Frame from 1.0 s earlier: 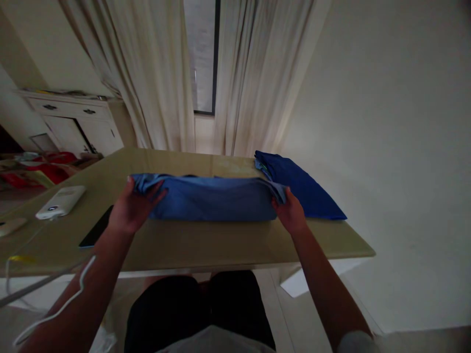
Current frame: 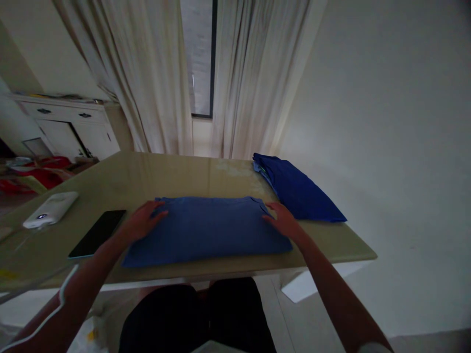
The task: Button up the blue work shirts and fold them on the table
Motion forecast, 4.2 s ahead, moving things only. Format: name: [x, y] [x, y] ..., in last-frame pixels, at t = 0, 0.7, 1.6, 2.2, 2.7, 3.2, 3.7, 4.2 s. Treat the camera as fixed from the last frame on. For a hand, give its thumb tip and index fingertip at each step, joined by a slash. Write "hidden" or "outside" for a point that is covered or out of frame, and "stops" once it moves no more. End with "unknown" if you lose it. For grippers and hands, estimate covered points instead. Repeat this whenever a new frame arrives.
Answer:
light blue work shirt: [210, 229] [237, 245] [295, 182] [299, 185] [262, 168] [199, 161] [187, 179] [156, 174]
royal blue work shirt with reflective stripes: [301, 191] [301, 191] [301, 191] [301, 191] [301, 191] [301, 191] [295, 181] [297, 185]
left hand: [167, 211]/[164, 205] [216, 215]/[216, 212] [261, 212]/[255, 217] [260, 210]/[250, 217] [259, 210]/[250, 216] [258, 210]/[249, 217] [247, 205]/[248, 203] [184, 183]/[178, 183]
right hand: [263, 215]/[263, 204] [290, 243]/[287, 237] [237, 193]/[236, 187] [276, 180]/[284, 176] [253, 143]/[256, 147] [239, 135]/[239, 143] [280, 185]/[286, 186] [285, 185]/[285, 189]

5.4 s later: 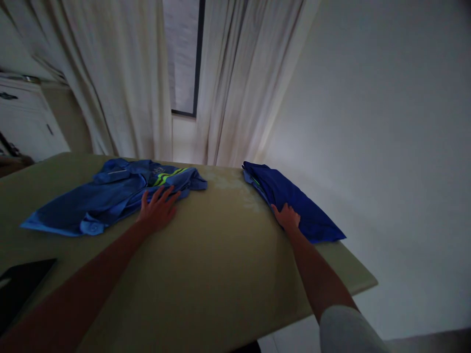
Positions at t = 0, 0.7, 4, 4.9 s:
royal blue work shirt with reflective stripes: [297, 204] [301, 203] [145, 172] [108, 181]
royal blue work shirt with reflective stripes: hidden hidden [295, 194] [283, 192]
left hand: [173, 207]/[177, 194] [168, 200]/[163, 191] [145, 187]/[140, 175] [169, 207]/[169, 202]
right hand: [273, 204]/[285, 207] [278, 206]/[279, 205] [275, 204]/[275, 200] [272, 197]/[277, 204]

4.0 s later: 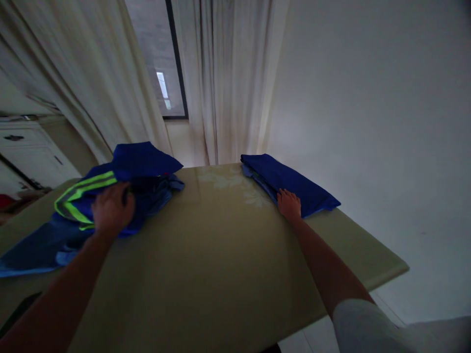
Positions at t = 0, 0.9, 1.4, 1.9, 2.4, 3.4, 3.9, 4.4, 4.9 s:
royal blue work shirt with reflective stripes: [118, 191] [89, 218] stops
royal blue work shirt with reflective stripes: [293, 182] [284, 183] [284, 182] [236, 177] [130, 183] [166, 199] stops
light blue work shirt: hidden hidden hidden [286, 215] [255, 185] [198, 119] [138, 175] stops
navy work shirt with yellow chest stripe: hidden hidden hidden hidden hidden [262, 185] [276, 187] [260, 189] [252, 226]
left hand: [138, 201]/[132, 191] [168, 216]/[169, 211] [168, 216]/[169, 210] [168, 215]/[168, 211] [168, 216]/[168, 212] [167, 216]/[168, 212] [167, 216]/[168, 212] [167, 216]/[168, 212] [165, 226]/[173, 217]
right hand: [278, 194]/[279, 189] [275, 188]/[282, 194] [278, 190]/[282, 192] [228, 124]/[231, 135] [238, 147]/[239, 155] [212, 72]/[210, 94] [259, 190]/[261, 190] [254, 155]/[253, 163] unknown

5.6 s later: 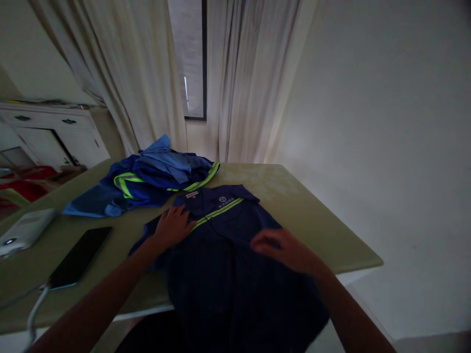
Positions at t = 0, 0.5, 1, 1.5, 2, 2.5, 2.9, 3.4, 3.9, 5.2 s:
navy work shirt with yellow chest stripe: [232, 265] [230, 254] [230, 244] [220, 239] [222, 240] stops
left hand: [195, 222]/[190, 213] [214, 226]/[214, 210] [221, 211]/[217, 202] [213, 207]/[214, 197] [223, 213]/[223, 204] [220, 208]/[217, 206] [219, 210]/[225, 203] stops
right hand: [257, 250]/[251, 246] [254, 232]/[257, 218] [237, 215]/[246, 211] [221, 198]/[225, 196] [225, 198]/[224, 200] [226, 208]/[223, 207] [226, 208]/[221, 206] stops

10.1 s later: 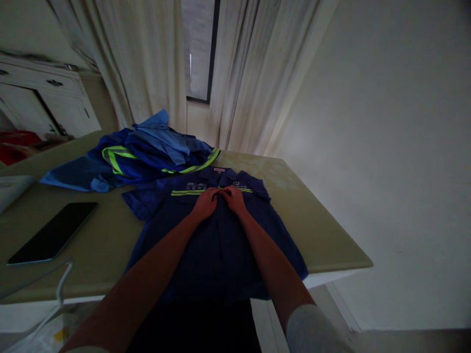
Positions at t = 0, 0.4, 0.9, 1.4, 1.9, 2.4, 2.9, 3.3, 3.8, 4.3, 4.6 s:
left hand: [215, 196]/[222, 191] [216, 197]/[222, 191] [216, 195]/[221, 188] [217, 198]/[224, 189] [218, 198]/[225, 189] [217, 198]/[214, 188] [216, 187]/[217, 185] [215, 194]/[217, 193] [213, 191]/[215, 190] [216, 192]/[222, 192] [220, 202]/[220, 198]
right hand: [220, 191]/[220, 191] [220, 190]/[220, 192] [222, 189]/[220, 190] [224, 190]/[221, 191] [224, 190]/[222, 192] [223, 187]/[222, 188] [218, 201]/[219, 199] [218, 198]/[218, 199] [218, 198]/[215, 199] [220, 196]/[222, 199] [226, 194]/[226, 192]

